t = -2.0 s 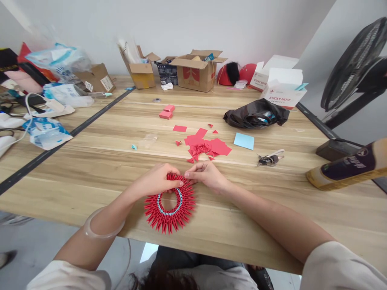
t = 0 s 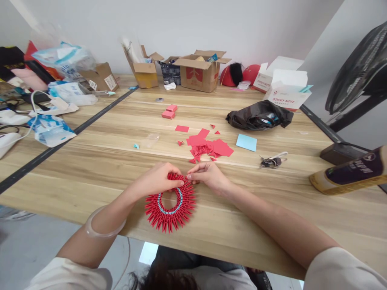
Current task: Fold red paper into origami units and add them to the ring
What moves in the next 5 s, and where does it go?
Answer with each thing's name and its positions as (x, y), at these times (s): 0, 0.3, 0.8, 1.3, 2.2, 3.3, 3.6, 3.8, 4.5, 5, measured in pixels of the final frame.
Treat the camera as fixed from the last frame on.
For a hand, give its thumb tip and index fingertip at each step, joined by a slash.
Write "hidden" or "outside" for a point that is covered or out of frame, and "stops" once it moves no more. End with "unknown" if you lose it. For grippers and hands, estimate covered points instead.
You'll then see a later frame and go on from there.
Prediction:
red and blue origami ring: (170, 202) (171, 202) (170, 204) (170, 203) (170, 203) (169, 202) (169, 202) (169, 202) (179, 181) (182, 183)
folded red paper unit: (186, 176) (186, 175) (185, 176) (186, 176) (185, 176) (186, 177) (185, 177) (185, 177) (189, 165) (191, 164)
left hand: (184, 182)/(181, 187) (184, 183)/(181, 187) (184, 184)/(180, 189) (183, 184)/(182, 188) (184, 184)/(179, 189) (183, 184)/(181, 188) (183, 184)/(181, 187) (183, 184)/(181, 187) (185, 169)/(189, 163) (181, 167)/(189, 162)
right hand: (187, 178)/(188, 176) (186, 178)/(188, 176) (186, 180)/(186, 176) (187, 180)/(186, 177) (187, 180)/(186, 175) (188, 181)/(182, 178) (187, 180)/(183, 178) (187, 180)/(184, 179) (192, 171)/(188, 170) (196, 168)/(191, 168)

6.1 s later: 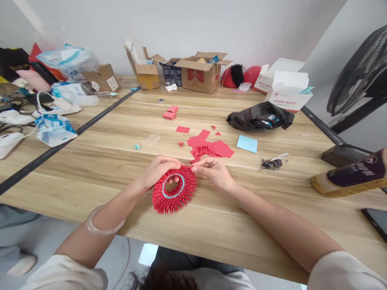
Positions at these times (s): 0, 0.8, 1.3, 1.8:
red and blue origami ring: (174, 188) (184, 183) (177, 170) hidden
folded red paper unit: (191, 168) (198, 162) (197, 165) (194, 170)
left hand: (182, 167)/(185, 172) (184, 176)/(191, 162) (187, 164)/(188, 168) unknown
right hand: (193, 171)/(194, 167) (200, 165)/(202, 163) (200, 168)/(200, 165) (197, 173)/(198, 170)

